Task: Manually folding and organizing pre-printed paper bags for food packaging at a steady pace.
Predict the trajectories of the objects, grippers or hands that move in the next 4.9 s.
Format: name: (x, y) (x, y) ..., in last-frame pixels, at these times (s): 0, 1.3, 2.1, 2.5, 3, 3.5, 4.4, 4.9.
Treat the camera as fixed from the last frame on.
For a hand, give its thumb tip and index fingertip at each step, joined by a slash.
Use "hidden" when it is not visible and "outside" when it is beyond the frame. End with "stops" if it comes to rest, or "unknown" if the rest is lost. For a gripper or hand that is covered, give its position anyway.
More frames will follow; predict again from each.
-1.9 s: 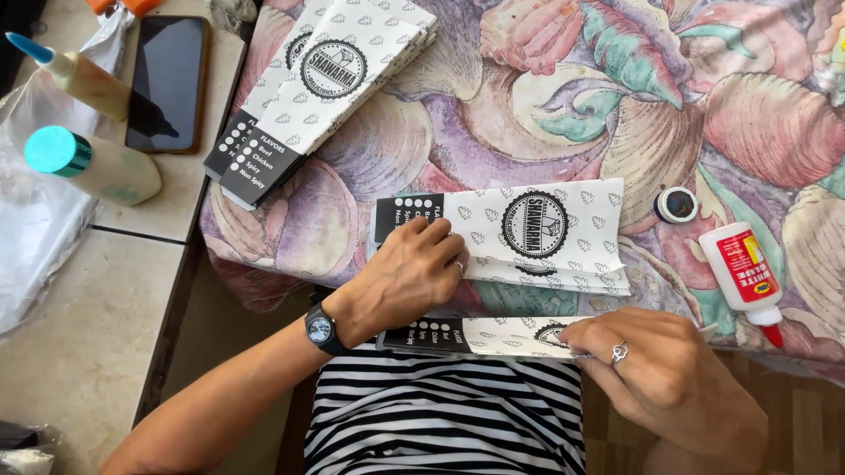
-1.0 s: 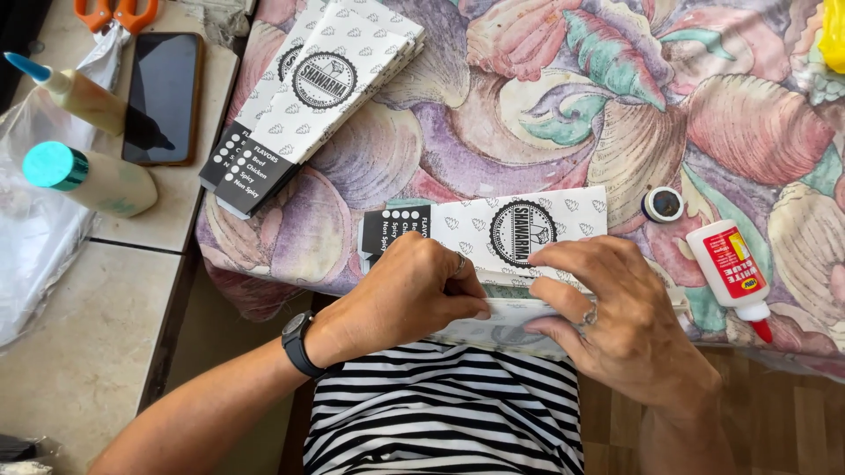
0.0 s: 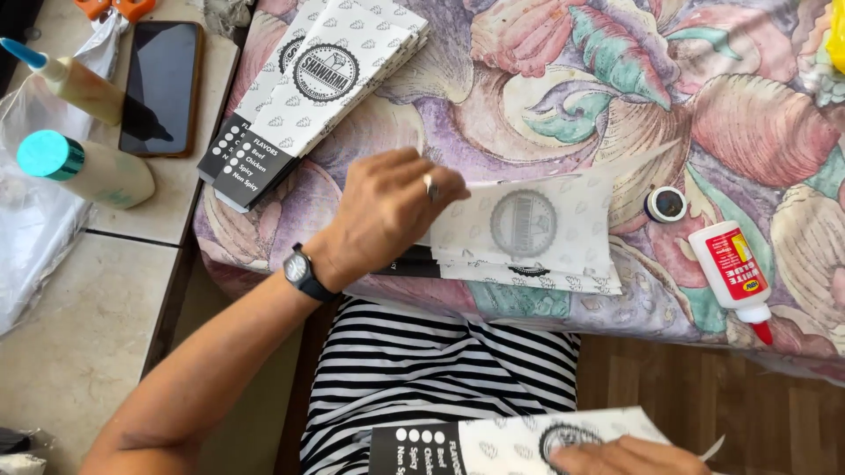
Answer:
bunch of nested printed paper bags: hidden (513, 346) (502, 414) (501, 449) (505, 410) (498, 365) (510, 345) (511, 350)
printed shawarma paper bag: (508, 218) (489, 235) (489, 235) hidden hidden hidden hidden hidden
printed shawarma paper bag: hidden hidden (496, 282) (504, 213) (497, 230) (498, 239) stops
left hand: (471, 190)/(456, 194) (485, 344)/(453, 360) (482, 240)/(470, 250) (466, 188)/(450, 203) (494, 256)/(482, 229) (514, 315)/(522, 255) (493, 350)/(480, 342) (500, 356)/(474, 341)

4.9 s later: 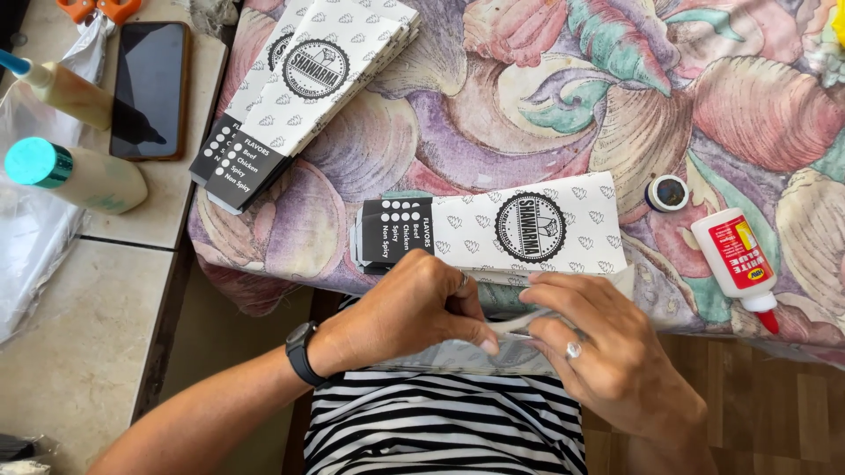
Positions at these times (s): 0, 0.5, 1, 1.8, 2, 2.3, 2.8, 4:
bunch of nested printed paper bags: (508, 340) (510, 435) (519, 403) (516, 332) (518, 336) (523, 336) (727, 227) (649, 216)
printed shawarma paper bag: hidden (476, 211) (502, 178) (493, 222) (498, 221) (498, 227) hidden hidden
left hand: (498, 347)/(471, 333) (471, 156)/(437, 159) (436, 146)/(419, 146) (466, 267)/(465, 252) (479, 273)/(460, 228) (463, 296)/(442, 242) (451, 280)/(464, 208) (456, 243)/(461, 177)
right hand: (527, 326)/(538, 328) outside/(541, 470) (572, 427)/(553, 412) (541, 336)/(529, 266) (569, 371)/(546, 282) (575, 372)/(545, 294) (788, 243)/(787, 236) (508, 276)/(509, 198)

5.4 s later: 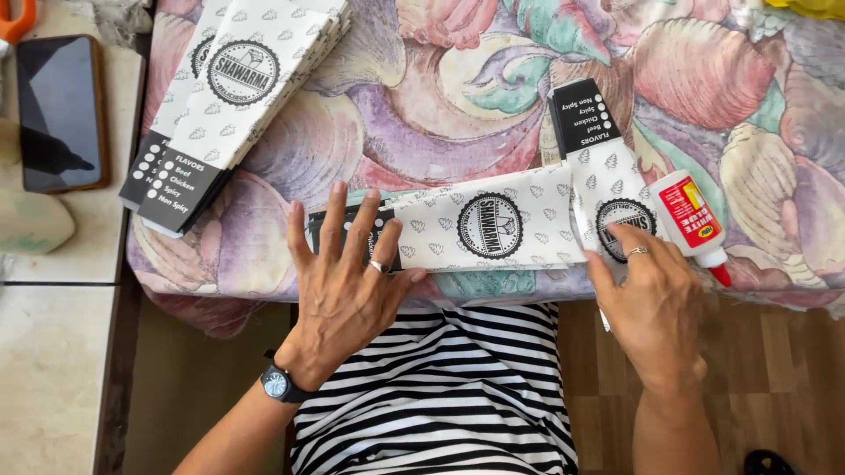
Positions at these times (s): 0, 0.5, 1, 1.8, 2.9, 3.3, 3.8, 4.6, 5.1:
bunch of nested printed paper bags: (607, 191) (673, 143) (466, 261) (549, 406) (459, 335) (462, 338) (498, 403) (459, 343) (453, 324)
printed shawarma paper bag: hidden hidden hidden (458, 195) (438, 218) (438, 218) hidden hidden hidden
printed shawarma paper bag: hidden hidden hidden hidden hidden hidden (442, 197) (434, 218) (434, 218)
left hand: (429, 271)/(398, 223) (509, 239)/(482, 146) (440, 220)/(433, 222) (405, 132)/(389, 143) (451, 312)/(446, 305) (460, 316)/(441, 311) (402, 160)/(381, 164) (464, 353)/(437, 318) (453, 307)/(448, 302)
right hand: (591, 254)/(612, 225) (837, 262)/(792, 213) (542, 206)/(529, 184) (617, 422)/(573, 364) (495, 293)/(504, 276) (491, 302)/(497, 288) outside/(536, 442) (492, 308)/(514, 309) (500, 288)/(492, 292)

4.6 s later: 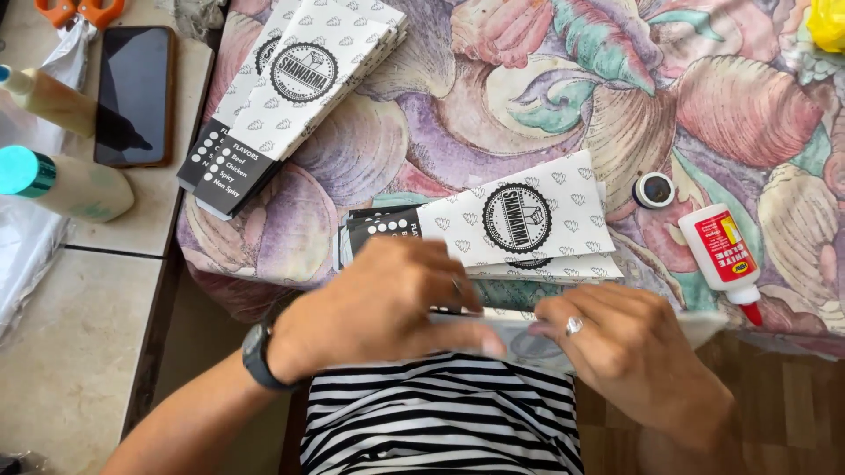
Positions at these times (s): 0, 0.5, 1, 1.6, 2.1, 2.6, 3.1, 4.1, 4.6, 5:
bunch of nested printed paper bags: (508, 340) (505, 323) (500, 333) (571, 432) (533, 377) (501, 319) (524, 318) (506, 333) (505, 325) (522, 407)
printed shawarma paper bag: hidden hidden hidden (504, 185) (485, 215) (483, 216) (483, 216) hidden hidden hidden
printed shawarma paper bag: hidden hidden hidden hidden hidden hidden (510, 279) (475, 215) (475, 215) hidden
left hand: (501, 356)/(472, 321) (487, 313)/(481, 308) (490, 321)/(484, 315) (438, 180)/(420, 182) (465, 269)/(452, 261) (473, 310)/(468, 310) (475, 278)/(467, 279) (486, 318)/(439, 325) (487, 314)/(473, 306) (427, 161)/(398, 162)
right hand: (525, 319)/(547, 321) (537, 299)/(529, 302) (524, 322)/(557, 319) (595, 456)/(586, 426) (569, 373)/(566, 374) (552, 312)/(541, 315) (557, 322)/(571, 334) (557, 294)/(561, 325) (527, 310)/(537, 284) outside/(562, 439)

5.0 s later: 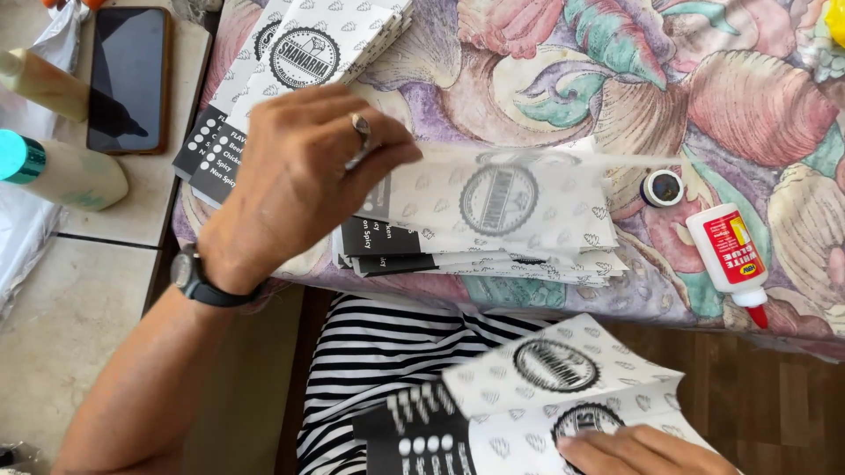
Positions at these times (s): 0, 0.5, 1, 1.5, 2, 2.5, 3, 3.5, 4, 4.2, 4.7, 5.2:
small round jar with dark cap: (663, 187) (663, 187) (663, 187) (663, 187) (663, 187) (663, 187) (663, 187) (663, 187) (663, 187) (663, 187) (663, 187) (688, 196)
bunch of nested printed paper bags: (522, 402) (511, 336) (505, 319) (502, 328) (566, 392) hidden hidden hidden hidden hidden hidden hidden
stack of folded printed paper bags: (482, 244) (482, 244) (482, 244) (482, 244) (482, 244) (482, 244) (469, 222) (482, 227) stops
printed shawarma paper bag: hidden hidden hidden hidden (506, 201) (457, 190) hidden hidden hidden hidden hidden hidden
left hand: (429, 151)/(399, 152) (485, 305)/(462, 275) (479, 296)/(470, 292) (487, 311)/(473, 302) (433, 152)/(413, 163) (394, 172)/(395, 174) (455, 307)/(442, 168) (439, 260)/(460, 168) (469, 238)/(469, 179) (464, 245)/(466, 186) (468, 251)/(495, 214) (470, 247)/(436, 183)
right hand: (587, 472)/(561, 435) (575, 297)/(577, 329) (530, 294)/(539, 283) (527, 298)/(538, 287) outside/(583, 421) unknown

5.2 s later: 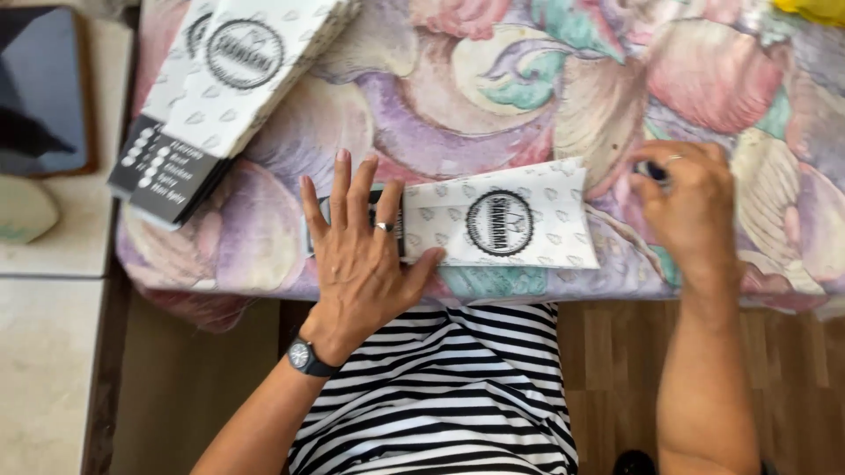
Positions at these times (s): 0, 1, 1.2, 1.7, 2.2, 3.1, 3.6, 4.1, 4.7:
small round jar with dark cap: (654, 172) (447, 218) (532, 181) (575, 201) (577, 213) (396, 219) (346, 225) (430, 216) (610, 157)
left hand: (445, 245)/(402, 182) (438, 242)/(361, 163) (443, 245)/(360, 163) (444, 251)/(362, 168) (446, 252)/(367, 168) (433, 252)/(319, 185) (429, 253)/(315, 191) (442, 254)/(312, 192) (419, 271)/(340, 175)
right hand: (630, 180)/(630, 158) (429, 225)/(432, 208) (523, 188)/(527, 168) (555, 204)/(567, 177) (556, 217)/(570, 196) (405, 232)/(394, 209) (361, 229)/(351, 211) (424, 233)/(423, 213) (593, 204)/(582, 139)

